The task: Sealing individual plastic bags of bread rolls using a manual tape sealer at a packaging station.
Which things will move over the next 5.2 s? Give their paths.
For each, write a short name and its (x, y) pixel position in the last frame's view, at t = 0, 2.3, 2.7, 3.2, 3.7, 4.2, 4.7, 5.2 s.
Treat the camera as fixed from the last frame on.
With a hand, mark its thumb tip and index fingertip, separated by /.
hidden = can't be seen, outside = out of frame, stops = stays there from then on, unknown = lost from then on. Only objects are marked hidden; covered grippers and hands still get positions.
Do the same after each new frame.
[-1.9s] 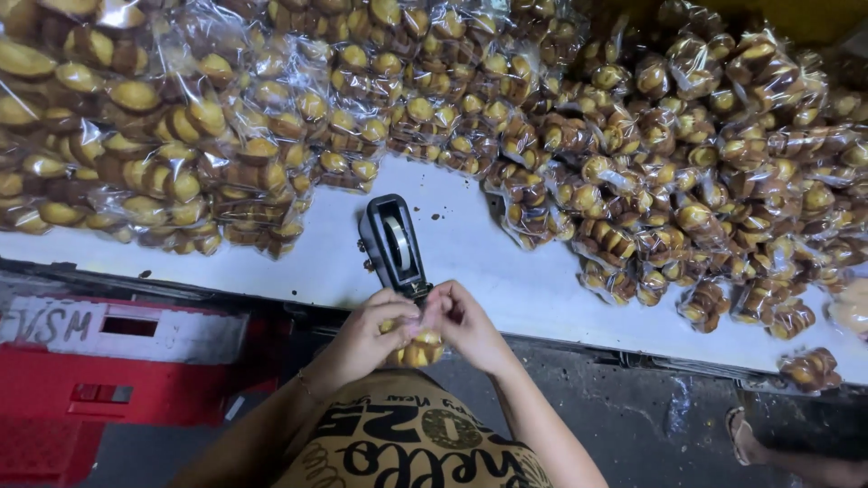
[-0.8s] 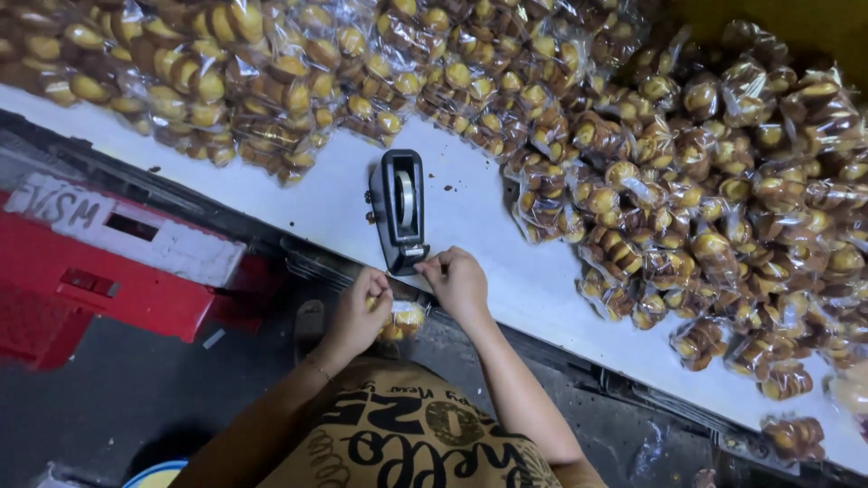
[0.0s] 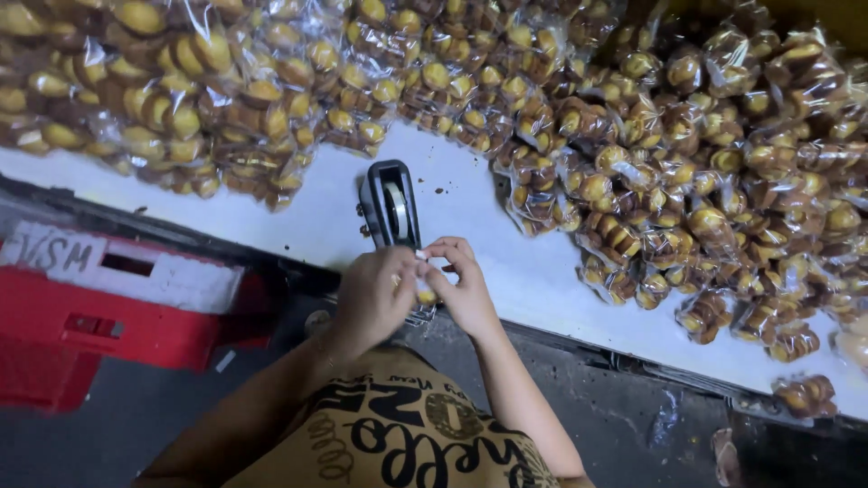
clear bag of bread rolls: hidden (468, 347) (429, 365) (386, 313) (397, 288) (745, 107) hidden hidden
clear bag of bread rolls: hidden hidden (359, 119) (359, 119) (359, 119) (371, 119) (494, 261) (479, 356)
right hand: (422, 269)/(421, 255) (476, 351)/(468, 336) (434, 338)/(440, 352) (420, 269)/(422, 269) (425, 254)/(434, 241) (589, 225)/(613, 210) (501, 257)/(509, 250) (485, 323)/(483, 311)

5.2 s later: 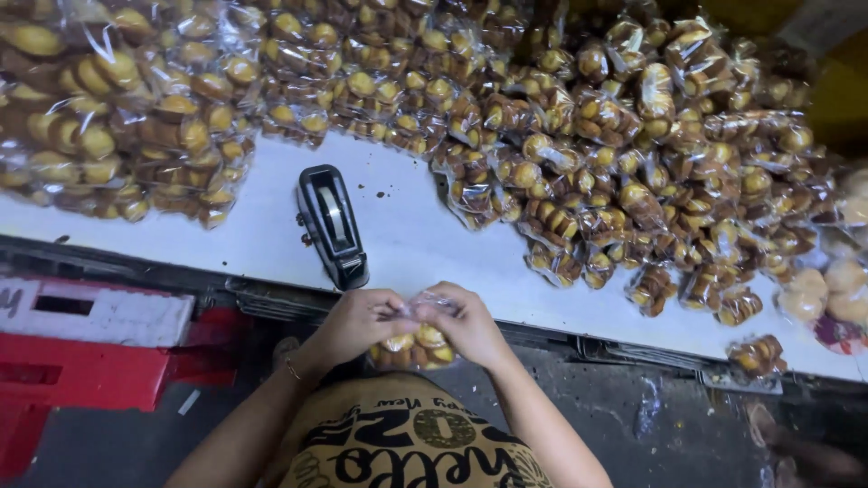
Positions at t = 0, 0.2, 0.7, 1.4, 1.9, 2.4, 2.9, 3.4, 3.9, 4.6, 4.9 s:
clear bag of bread rolls: (412, 344) (403, 341) (365, 366) (316, 300) (347, 253) (658, 45) hidden hidden hidden hidden hidden
clear bag of bread rolls: (294, 122) (294, 122) (294, 122) (294, 122) (294, 122) (327, 133) (404, 285) (392, 358) (374, 358) (325, 313) (318, 278)
left hand: (419, 327)/(411, 312) (404, 325)/(404, 318) (361, 353)/(354, 350) (308, 273)/(289, 278) (351, 230)/(341, 231) (322, 126)/(305, 127) (412, 235)/(406, 232) (394, 340)/(390, 333) (372, 349)/(366, 336) (312, 295)/(303, 286) (299, 256)/(304, 244)
right hand: (415, 311)/(413, 299) (403, 309)/(403, 283) (367, 346)/(369, 347) (353, 271)/(359, 277) (350, 248)/(364, 236) (497, 222)/(507, 209) (414, 274)/(419, 266) (408, 313)/(403, 301) (376, 345)/(373, 344) (353, 262)/(365, 272) (335, 256)/(332, 265)

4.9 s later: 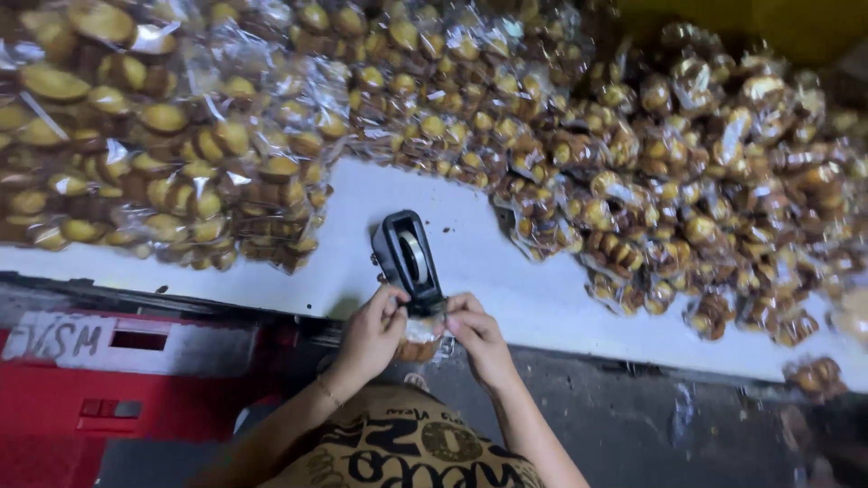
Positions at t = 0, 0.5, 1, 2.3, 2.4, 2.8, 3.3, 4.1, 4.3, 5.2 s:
black tape dispenser: (410, 260) (410, 260) (416, 214) (412, 203) stops
clear bag of bread rolls: (419, 339) (490, 329) hidden hidden hidden hidden hidden hidden hidden hidden
clear bag of bread rolls: hidden hidden hidden (542, 352) (527, 361) (501, 387) (493, 365) (460, 263) (495, 255) (757, 51)
left hand: (403, 319)/(406, 308) (417, 338)/(377, 277) (459, 271)/(391, 219) (528, 327)/(522, 328) (521, 340)/(517, 333) (487, 360)/(482, 352) (458, 338)/(454, 348) (437, 248)/(430, 249) (485, 246)/(482, 248) (551, 226)/(545, 233)
right hand: (442, 321)/(436, 328) (506, 328)/(504, 315) (574, 96)/(583, 69) (523, 326)/(519, 329) (517, 323)/(510, 327) (487, 357)/(480, 343) (464, 328)/(484, 336) (464, 255)/(462, 251) (494, 244)/(498, 230) (564, 258)/(561, 257)

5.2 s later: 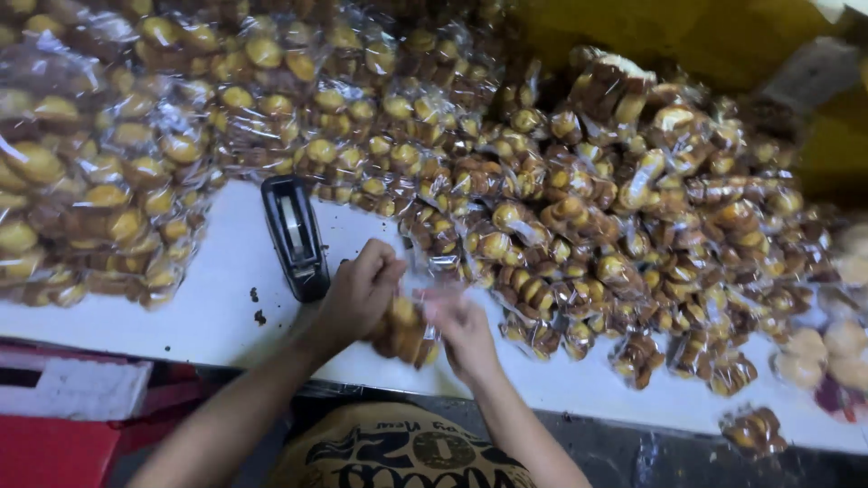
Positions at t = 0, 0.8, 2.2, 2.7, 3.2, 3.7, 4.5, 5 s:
clear bag of bread rolls: (403, 329) (380, 407) (357, 292) (675, 92) hidden hidden hidden hidden
clear bag of bread rolls: hidden hidden hidden (387, 78) (408, 318) (374, 333) (354, 340) (350, 362)
left hand: (404, 272)/(398, 280) (385, 387)/(377, 372) (359, 282)/(364, 275) (409, 95)/(405, 96) (401, 281)/(394, 281) (360, 326)/(353, 313) (358, 333)/(354, 323) (342, 347)/(351, 342)
right hand: (422, 308)/(425, 306) (387, 389)/(382, 374) (364, 281)/(378, 269) (494, 241)/(514, 215) (424, 318)/(422, 307) (406, 327)/(401, 320) (366, 349)/(357, 345) (348, 329)/(347, 300)

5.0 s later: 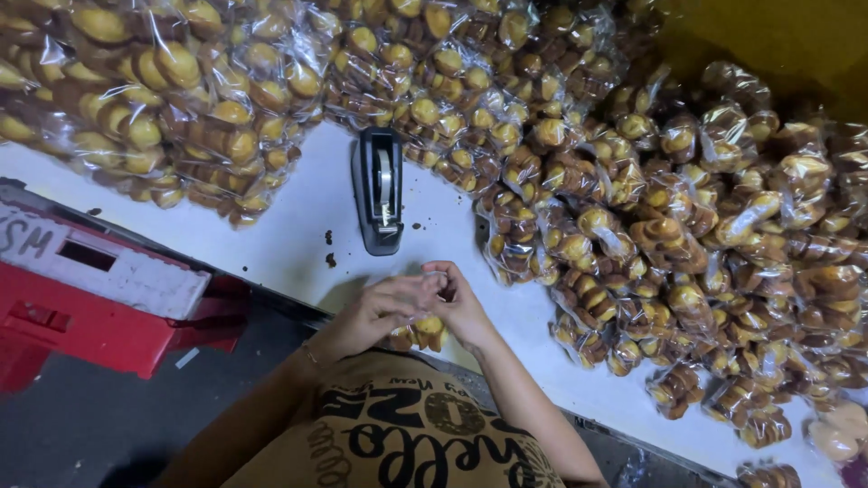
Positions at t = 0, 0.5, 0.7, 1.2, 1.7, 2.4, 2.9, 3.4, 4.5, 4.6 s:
clear bag of bread rolls: (416, 329) (376, 312) (369, 317) (375, 293) (481, 285) (756, 143) stops
clear bag of bread rolls: hidden hidden hidden hidden hidden (504, 144) (423, 334) (404, 327) (381, 294) (388, 296)
left hand: (421, 315)/(429, 312) (375, 300)/(368, 297) (373, 285)/(359, 288) (367, 264)/(362, 258) (490, 237)/(485, 231) (514, 141)/(502, 141) (445, 288)/(441, 285) (406, 305)/(407, 298) (372, 264)/(359, 265) (382, 265)/(369, 266)
right hand: (422, 298)/(426, 270) (387, 293)/(381, 297) (380, 275)/(391, 287) (399, 252)/(405, 254) (487, 284)/(500, 262) (541, 275)/(546, 257) (459, 320)/(450, 319) (409, 294)/(417, 279) (395, 247)/(401, 251) (413, 254)/(414, 257)

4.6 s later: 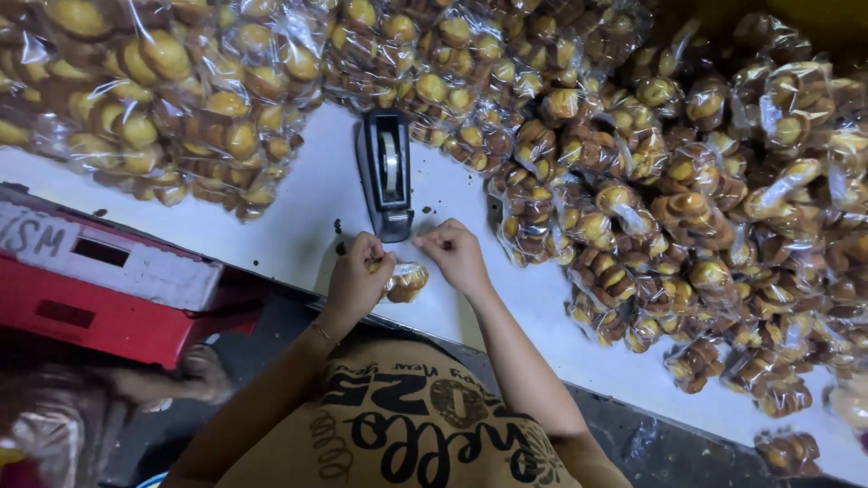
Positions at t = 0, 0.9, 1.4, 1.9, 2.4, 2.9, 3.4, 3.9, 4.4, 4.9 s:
clear bag of bread rolls: (400, 281) (779, 87) (666, 400) stops
clear bag of bread rolls: hidden hidden (611, 226) (441, 286) (407, 296) (397, 270) (387, 270) (392, 277) (386, 280) (455, 297)
left hand: (393, 255)/(380, 257) (485, 304)/(486, 296) (535, 309)/(531, 268) (440, 284)/(434, 271) (414, 280)/(418, 265) (387, 271)/(387, 247) (389, 278)/(385, 254) (392, 272)/(385, 275) (381, 262)/(375, 254) (444, 290)/(444, 285)
right hand: (425, 241)/(425, 244) (779, 135)/(819, 106) (613, 239)/(638, 205) (451, 285)/(464, 246) (424, 282)/(424, 263) (415, 270)/(414, 266) (397, 267)/(392, 261) (400, 264)/(403, 277) (391, 228)/(406, 238) (460, 288)/(455, 278)

